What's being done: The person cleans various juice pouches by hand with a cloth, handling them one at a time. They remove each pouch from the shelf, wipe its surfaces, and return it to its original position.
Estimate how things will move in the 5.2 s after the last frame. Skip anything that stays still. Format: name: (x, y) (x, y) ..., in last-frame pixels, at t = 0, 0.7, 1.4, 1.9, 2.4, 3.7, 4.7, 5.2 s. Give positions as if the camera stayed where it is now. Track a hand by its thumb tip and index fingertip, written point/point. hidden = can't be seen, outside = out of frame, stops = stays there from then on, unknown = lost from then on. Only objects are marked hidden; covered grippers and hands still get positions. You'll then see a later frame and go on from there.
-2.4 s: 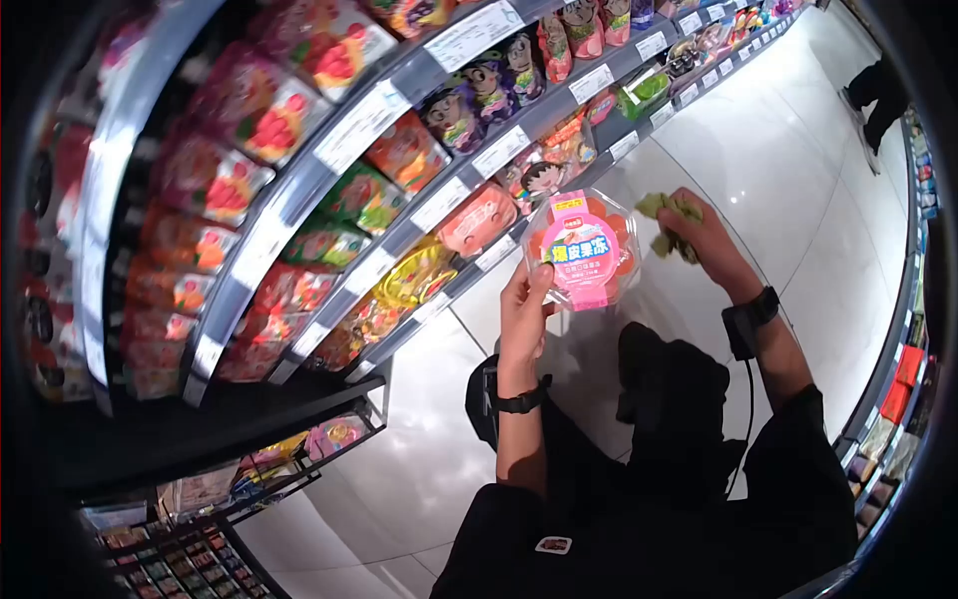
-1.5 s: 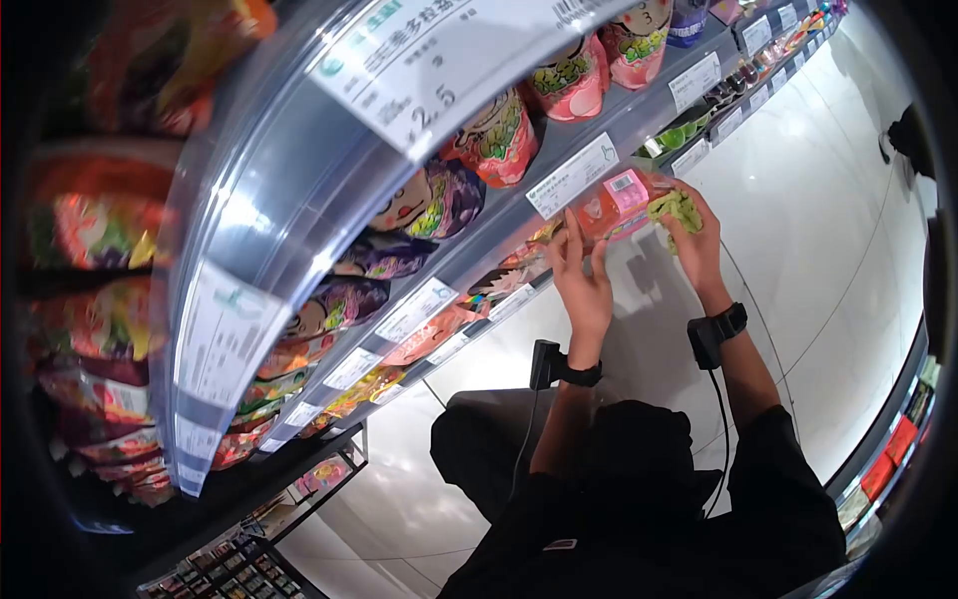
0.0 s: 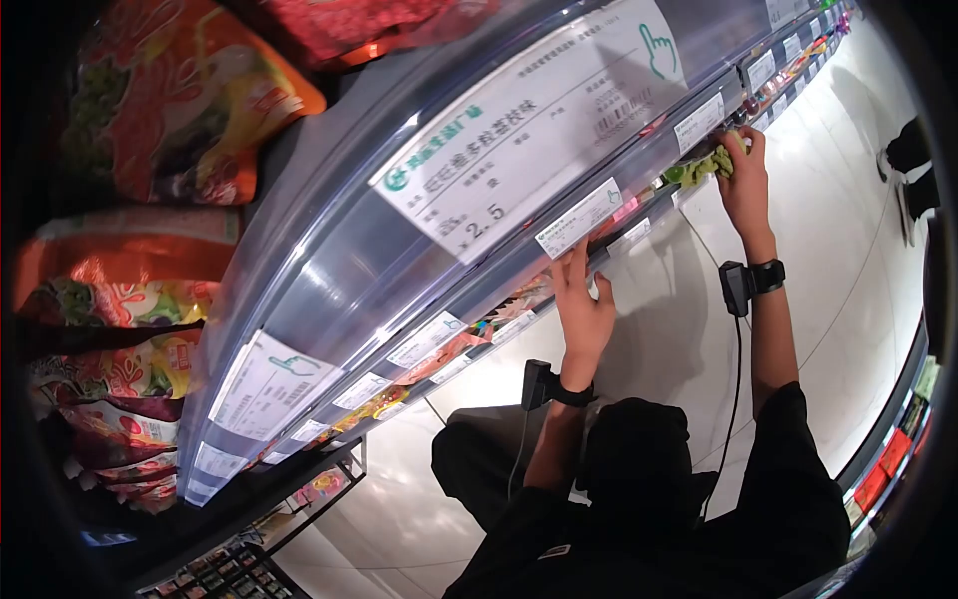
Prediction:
green cleaning cloth: (709, 163) (751, 202) (723, 186) (757, 194) (752, 253) (571, 446) (554, 510) (537, 505)
green grape-shaped jelly pack: (681, 172) (703, 185) (697, 166) (722, 160) (697, 297) (641, 412) (557, 451) (582, 452)
left hand: (599, 278)/(587, 232) (629, 282)/(626, 249) (685, 245)/(675, 190) (681, 243)/(669, 187) (694, 355)/(704, 307) (627, 447)/(623, 402) (529, 466)/(564, 451) (543, 480)/(572, 461)
right hand: (724, 166)/(719, 129) (772, 208)/(767, 180) (735, 189)/(728, 165) (775, 196)/(768, 165) (739, 255)/(737, 229) (599, 448)/(590, 424) (594, 527)/(567, 532) (570, 527)/(557, 526)

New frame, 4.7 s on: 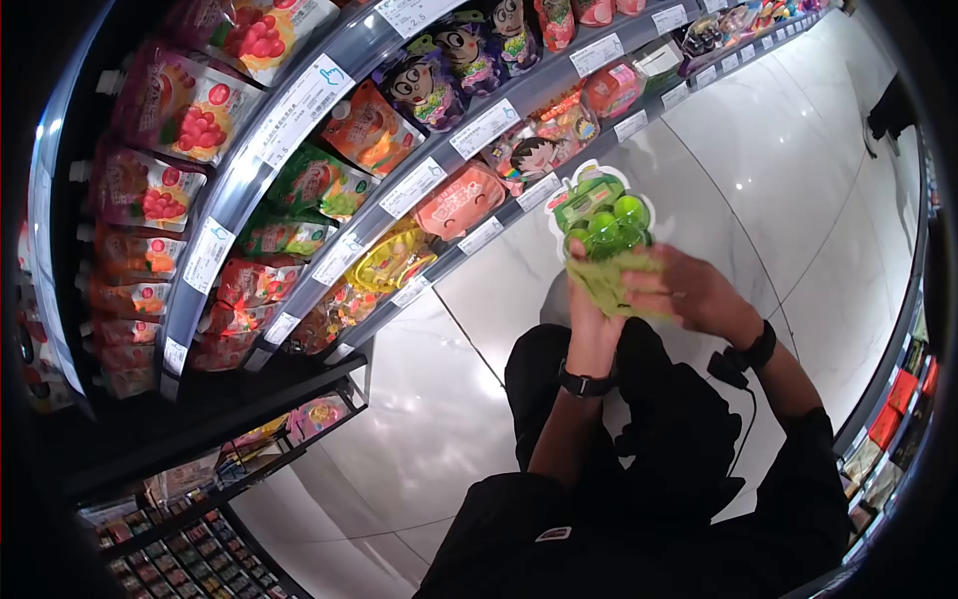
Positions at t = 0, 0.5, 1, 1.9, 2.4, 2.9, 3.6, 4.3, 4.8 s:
green cleaning cloth: (614, 283) (598, 268) (609, 248) (653, 271) (580, 239) (588, 304) (636, 210) (738, 153) (716, 73)
green grape-shaped jelly pack: (605, 229) (628, 230) (590, 244) (601, 248) (601, 246) (585, 261) (624, 259) (695, 173) (697, 108)
left hand: (581, 244)/(611, 226) (595, 267)/(619, 247) (557, 262)/(584, 238) (646, 282)/(592, 226) (586, 278)/(617, 251) (532, 289)/(580, 252) (632, 291)/(622, 234) (693, 198)/(670, 171) (689, 116)/(673, 91)
right hand: (657, 309)/(633, 305) (634, 301)/(623, 289) (643, 275)/(622, 248) (654, 258)/(636, 223) (608, 277)/(603, 233) (624, 331)/(600, 317) (657, 268)/(640, 238) (732, 166)/(726, 158) (728, 93)/(723, 85)

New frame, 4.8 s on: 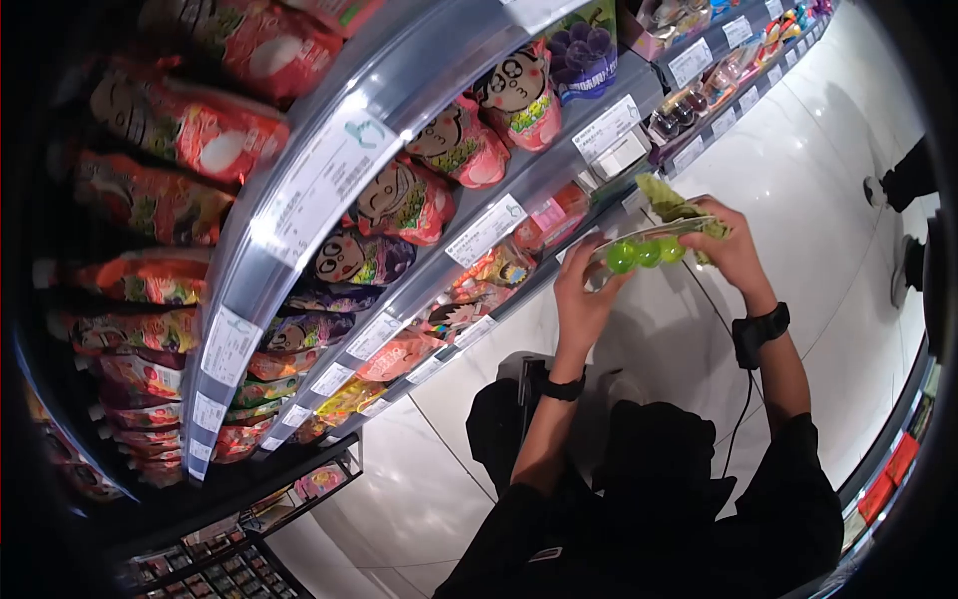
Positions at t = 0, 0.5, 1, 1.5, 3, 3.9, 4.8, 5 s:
green cleaning cloth: (674, 205) (663, 133) (654, 131) (655, 138) (698, 265) (478, 522) (390, 515) (384, 501)
green grape-shaped jelly pack: (647, 247) (626, 161) (624, 160) (624, 157) (610, 168) stops
purple cartoon-face juice pouch: (304, 331) (304, 331) (304, 331) hidden hidden hidden (410, 462) (441, 476)
left hand: (628, 271)/(609, 238) (624, 217)/(588, 171) (624, 210)/(584, 166) (607, 188)/(600, 176) (541, 299)/(542, 264) (308, 334)/(288, 336) (379, 481)/(390, 431) (394, 477)/(432, 448)
right hand: (685, 240)/(683, 221) (657, 148)/(654, 130) (637, 139)/(636, 118) (644, 134)/(661, 109) (709, 290)/(711, 274) (490, 552)/(500, 522) (418, 559)/(397, 504) (416, 528)/(385, 497)

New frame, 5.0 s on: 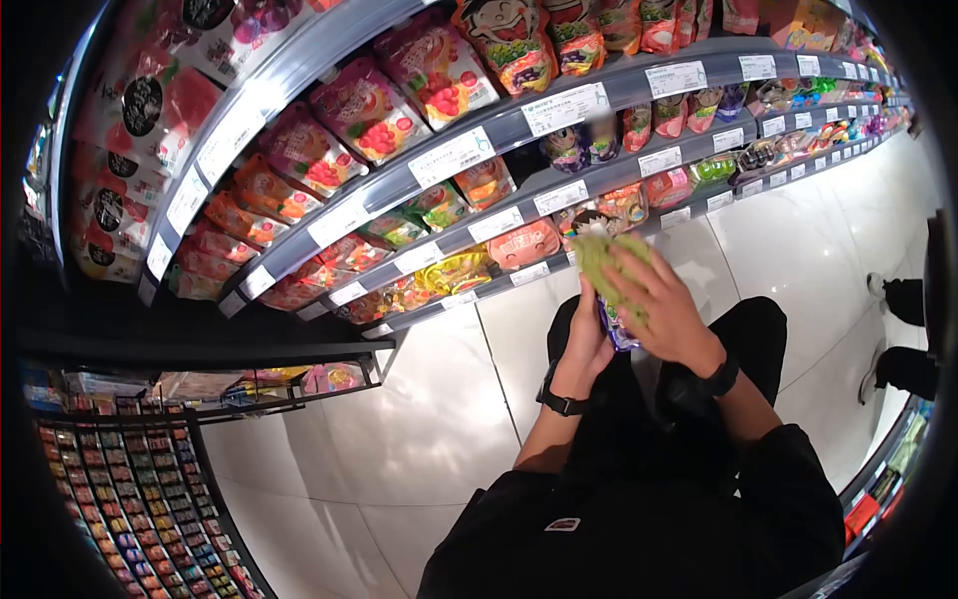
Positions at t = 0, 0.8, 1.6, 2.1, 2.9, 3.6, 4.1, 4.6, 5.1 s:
green cleaning cloth: (614, 270) (627, 308) (586, 288) (583, 305) (610, 321) (584, 189) (614, 176) (579, 147) (610, 152)
purple cartoon-face juice pouch: (614, 297) (612, 315) (608, 308) (609, 328) (590, 297) (552, 218) hidden hidden hidden
left hand: (594, 276)/(623, 263) (583, 293)/(614, 283) (593, 309)/(610, 291) (588, 324)/(604, 307) (579, 304)/(579, 267) (553, 219)/(542, 215) (527, 168)/(520, 162) (523, 175)/(503, 170) (510, 174)/(500, 163)
right hand: (628, 302)/(623, 260) (650, 334)/(628, 308) (610, 322)/(594, 299) (613, 341)/(590, 309) (597, 334)/(599, 313) (579, 200)/(587, 183) (616, 185)/(621, 172) (565, 142)/(578, 130) (599, 131)/(603, 129)

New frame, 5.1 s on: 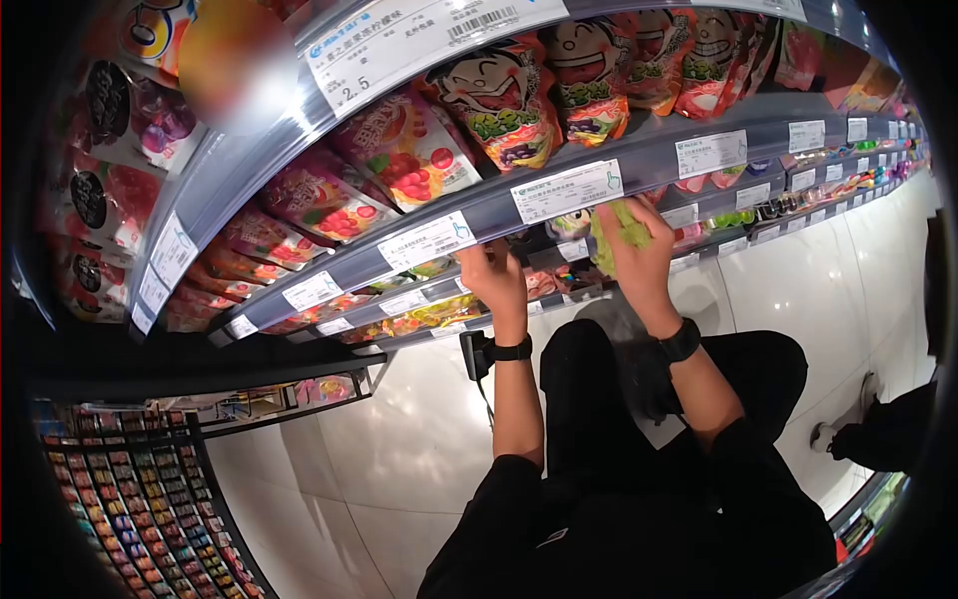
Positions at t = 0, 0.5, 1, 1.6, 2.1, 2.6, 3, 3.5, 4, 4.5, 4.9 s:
green cleaning cloth: (615, 237) (647, 312) (616, 336) (508, 385) (518, 418) (619, 392) (566, 413) (547, 397) (582, 416) (631, 281) (602, 229)
purple cartoon-face juice pouch: (572, 226) (596, 310) (576, 361) (530, 395) (504, 370) (571, 396) (551, 407) (545, 412) (537, 385) (588, 311) (549, 253)
left hand: (500, 235)/(489, 223) (504, 249)/(491, 243) (583, 367)/(575, 323) (525, 408)/(540, 370) (502, 396)/(510, 363) (547, 405)/(556, 369) (527, 412)/(556, 385) (520, 403)/(564, 371) (524, 382)/(568, 357) (598, 316)/(579, 275) (555, 253)/(545, 247)
right hand: (606, 210)/(611, 205) (631, 300)/(634, 297) (623, 356)/(627, 301) (543, 408)/(529, 376) (552, 442)/(525, 426) (608, 387)/(604, 360) (566, 434)/(565, 394) (548, 425)/(527, 402) (588, 413)/(580, 390) (608, 293)/(610, 279) (605, 184)/(602, 172)

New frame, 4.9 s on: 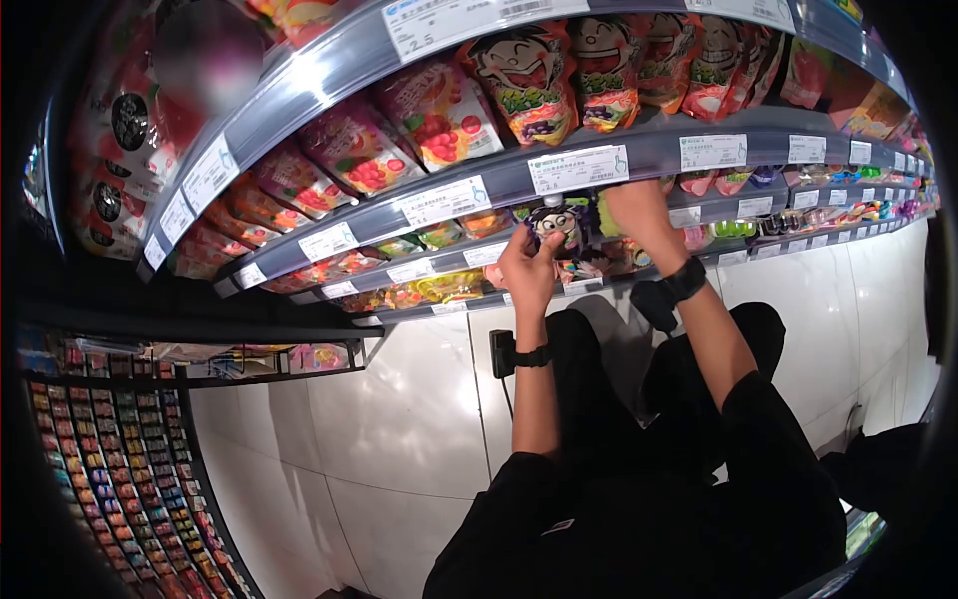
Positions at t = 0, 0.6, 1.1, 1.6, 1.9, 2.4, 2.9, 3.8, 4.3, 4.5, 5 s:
green cleaning cloth: (608, 216) (596, 202) (624, 240) (663, 285) (664, 284) (660, 286) (667, 284) (532, 350) (522, 358) (545, 325) (629, 341)
purple cartoon-face juice pouch: (557, 231) (559, 250) (563, 220) hidden hidden hidden hidden (564, 197) stops
purple cartoon-face juice pouch: hidden hidden (624, 203) (651, 235) (647, 238) (642, 242) (648, 242) (545, 310) (546, 326) (544, 338) (583, 349)
left hand: (562, 232)/(554, 226) (566, 254)/(555, 243) (568, 221)/(554, 212) (560, 199)/(554, 194) (562, 202)/(553, 198) (510, 204)/(498, 200) (492, 206)/(495, 204) (528, 335)/(555, 315) (533, 354)/(556, 337) (521, 351)/(554, 330) (560, 353)/(587, 338)
right hand: (615, 174)/(613, 164) (583, 173)/(593, 159) (629, 205)/(639, 196) (673, 251)/(687, 247) (667, 253)/(679, 241) (663, 253)/(674, 243) (667, 254)/(678, 244) (554, 381)/(534, 360) (543, 387)/(522, 376) (563, 358)/(538, 338) (635, 341)/(632, 327)

